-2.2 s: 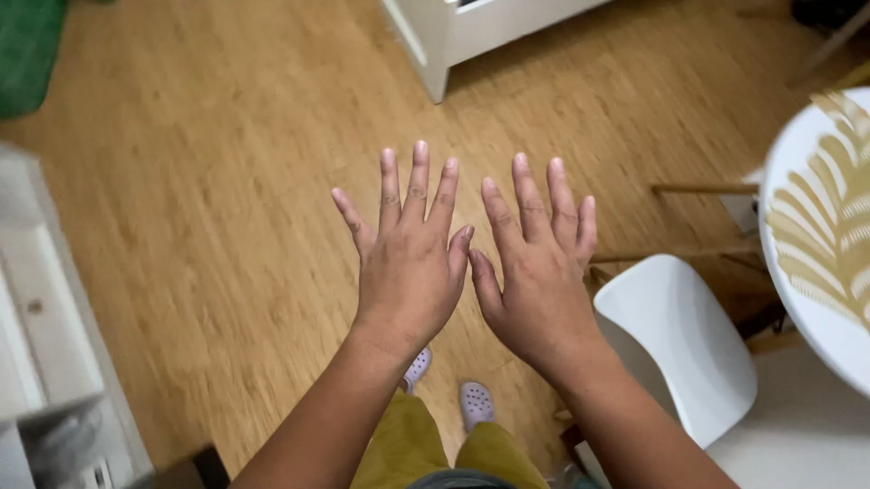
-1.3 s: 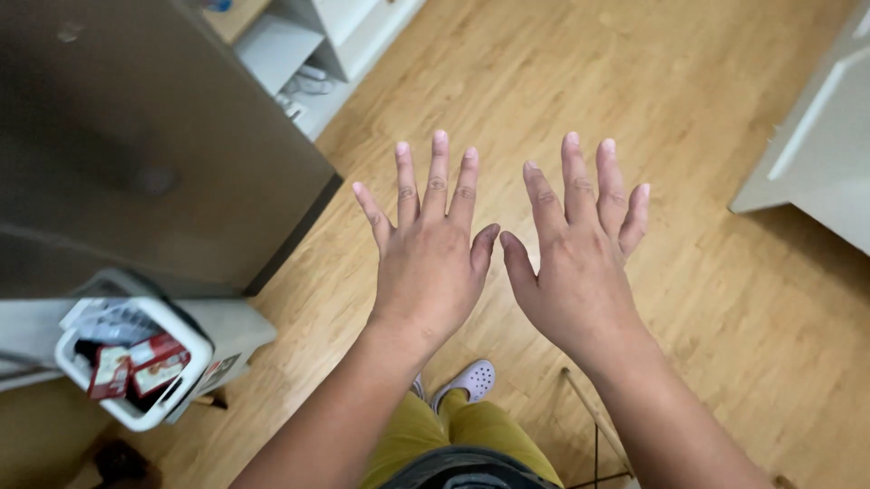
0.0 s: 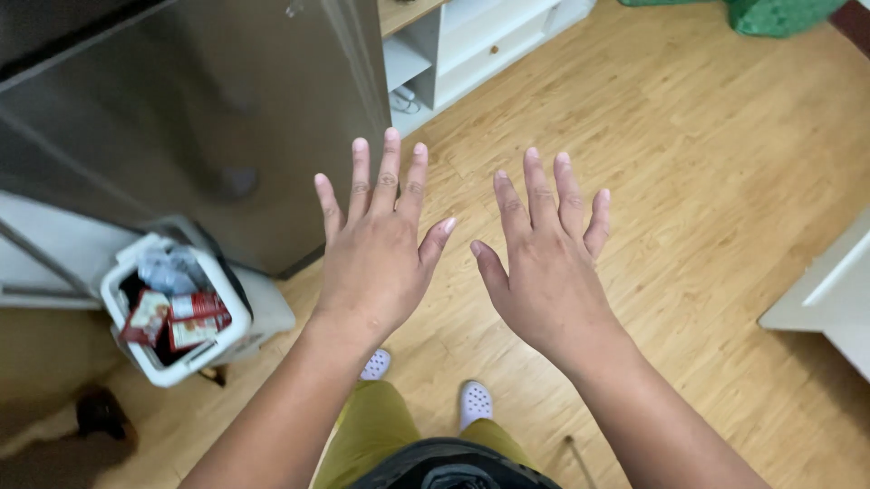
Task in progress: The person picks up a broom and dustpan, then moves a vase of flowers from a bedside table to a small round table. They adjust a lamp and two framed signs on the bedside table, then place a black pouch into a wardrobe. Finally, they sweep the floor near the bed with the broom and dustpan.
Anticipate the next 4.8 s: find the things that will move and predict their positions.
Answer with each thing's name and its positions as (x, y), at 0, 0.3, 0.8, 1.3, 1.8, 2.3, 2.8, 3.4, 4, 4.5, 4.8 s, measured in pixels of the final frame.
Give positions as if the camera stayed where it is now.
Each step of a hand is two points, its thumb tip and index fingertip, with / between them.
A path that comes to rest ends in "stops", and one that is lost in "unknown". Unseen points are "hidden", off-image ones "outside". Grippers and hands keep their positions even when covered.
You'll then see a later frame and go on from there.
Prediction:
broom with yellow grip: (49, 262) (49, 262) (49, 262) (49, 262) (49, 262) (49, 262) (49, 262) (49, 262) (49, 262) (127, 190) (167, 193)
left hand: (452, 223)/(416, 147) (461, 217)/(437, 130) (445, 252)/(442, 166) (430, 293)/(437, 214) (408, 293)/(422, 222) (335, 266)/(336, 191) (235, 216)/(212, 143) (251, 220)/(225, 148) (299, 220)/(267, 152) (301, 196)/(291, 138) (301, 181)/(304, 133)
right hand: (477, 247)/(503, 176) (466, 239)/(521, 180) (451, 272)/(516, 230) (436, 302)/(502, 271) (415, 300)/(480, 272) (340, 267)/(405, 227) (242, 241)/(303, 189) (259, 227)/(300, 172) (340, 206)/(382, 157) (356, 181)/(402, 142) (378, 169)/(403, 153)

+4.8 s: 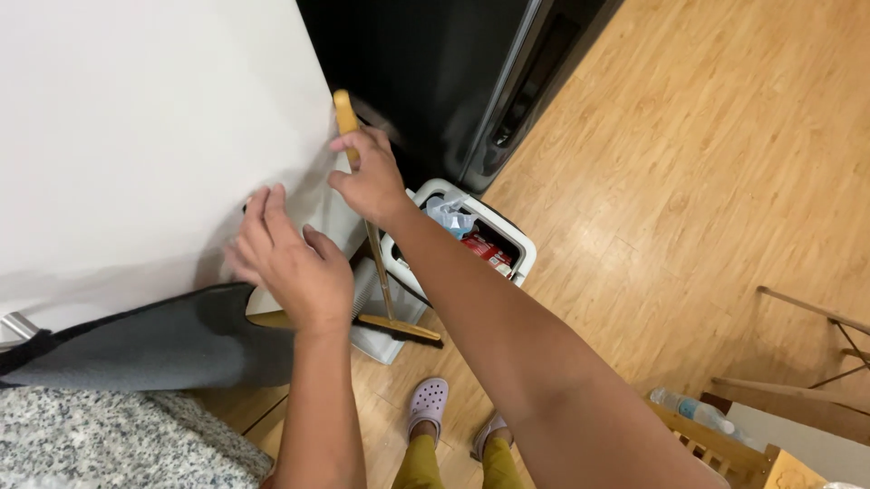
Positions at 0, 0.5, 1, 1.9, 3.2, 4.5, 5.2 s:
broom with yellow grip: (374, 244) (368, 268) (349, 307) (401, 336) (738, 184) (655, 175) (593, 102)
white long-handled dustpan: (381, 326) (379, 323) (358, 333) (400, 380) (568, 235) (543, 235) (515, 184)
left hand: (311, 233)/(277, 191) (288, 211)/(269, 174) (302, 231)/(309, 245) (335, 250)/(346, 271) (611, 94)/(585, 132) (567, 112)/(551, 138) (542, 62)/(526, 92)
right hand: (332, 176)/(334, 146) (316, 213)/(319, 168) (314, 248)/(316, 234) (357, 282)/(352, 266) (723, 145)/(736, 145) (622, 163)/(634, 160) (594, 115)/(601, 118)

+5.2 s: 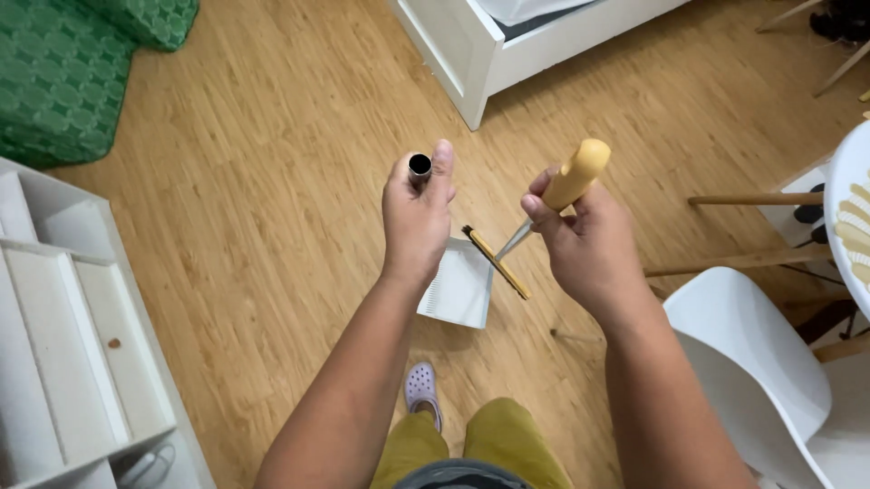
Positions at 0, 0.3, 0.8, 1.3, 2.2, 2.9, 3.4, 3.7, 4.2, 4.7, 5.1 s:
broom with yellow grip: (521, 234) (543, 179) (601, 97) (618, 8) outside outside outside outside outside outside outside
white long-handled dustpan: (458, 285) (479, 238) (518, 168) (544, 73) (728, 21) (818, 11) (858, 7) outside outside outside outside
left hand: (444, 149)/(437, 182) (485, 104)/(473, 142) (570, 35)/(540, 70) outside outside outside outside outside outside outside outside
right hand: (525, 200)/(533, 200) (551, 152)/(557, 148) (613, 71)/(623, 61) outside outside outside outside outside outside outside outside

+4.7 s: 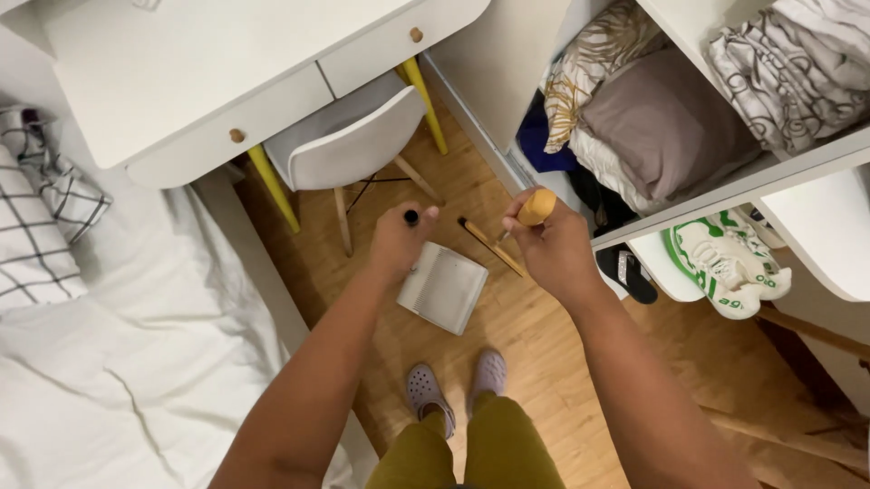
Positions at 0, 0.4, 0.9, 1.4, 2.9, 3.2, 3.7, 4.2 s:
broom with yellow grip: (507, 231) (499, 185) (494, 159) (479, 131) (424, 53) (409, 63) (383, 71) (383, 71)
white long-handled dustpan: (443, 287) (452, 236) (447, 200) (422, 174) (425, 89) (416, 86) (450, 233) (450, 233)
left hand: (433, 211)/(422, 228) (458, 156)/(438, 172) (438, 103)/(430, 107) (428, 89)/(422, 84) (403, 0)/outside (395, 10)/(396, 4) (394, 3)/(390, 1) outside
right hand: (506, 221)/(512, 212) (508, 161)/(516, 150) (500, 109)/(508, 101) (456, 70)/(471, 75) (407, 1)/outside (406, 23)/(409, 2) (416, 7)/(424, 6) outside

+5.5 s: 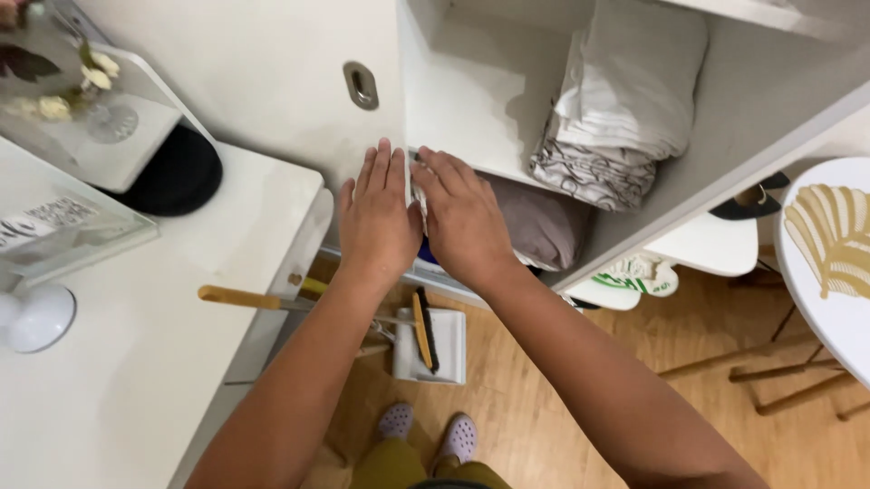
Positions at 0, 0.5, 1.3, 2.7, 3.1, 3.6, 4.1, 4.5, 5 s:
white sliding wardrobe door: (292, 88) (292, 88) (311, 35) (502, 84) (510, 73) (500, 80) (501, 89) (503, 119) (503, 119)
left hand: (414, 206)/(399, 151) (357, 140)/(359, 83) (396, 137)/(389, 83) (586, 204)/(630, 152) (595, 202)/(637, 150) (587, 201)/(637, 150) (594, 206)/(640, 156) (601, 209)/(643, 158) (613, 252)/(636, 187)
right hand: (428, 207)/(414, 170) (390, 141)/(375, 108) (415, 138)/(404, 98) (635, 207)/(634, 170) (635, 206)/(632, 173) (637, 204)/(632, 172) (638, 206)/(634, 176) (641, 217)/(638, 178) (662, 244)/(681, 198)

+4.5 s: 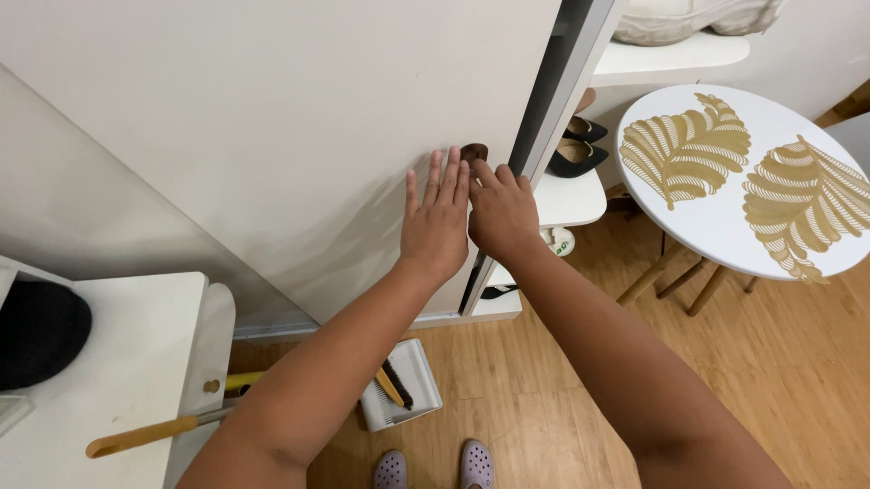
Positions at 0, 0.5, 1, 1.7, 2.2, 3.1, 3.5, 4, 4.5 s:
broom with yellow grip: (215, 416) (215, 416) (215, 416) (215, 416) (215, 416) (195, 399) (244, 384) (324, 350) (348, 354)
white long-handled dustpan: (402, 387) (402, 387) (402, 387) (402, 387) (402, 387) (402, 387) (281, 456) (276, 443) (331, 411)
left hand: (444, 218)/(460, 162) (458, 259)/(453, 195) (430, 286)/(406, 222) (232, 394)/(181, 344) (117, 447)/(59, 403) (154, 433)/(103, 400) (187, 386)/(168, 353) (261, 350)/(253, 337) (286, 362)/(279, 345)
right hand: (484, 212)/(469, 178) (494, 238)/(492, 192) (468, 277)/(462, 222) (284, 386)/(257, 338) (142, 450)/(110, 411) (145, 438)/(107, 408) (185, 402)/(156, 365) (286, 345)/(283, 330) (315, 347)/(322, 349)

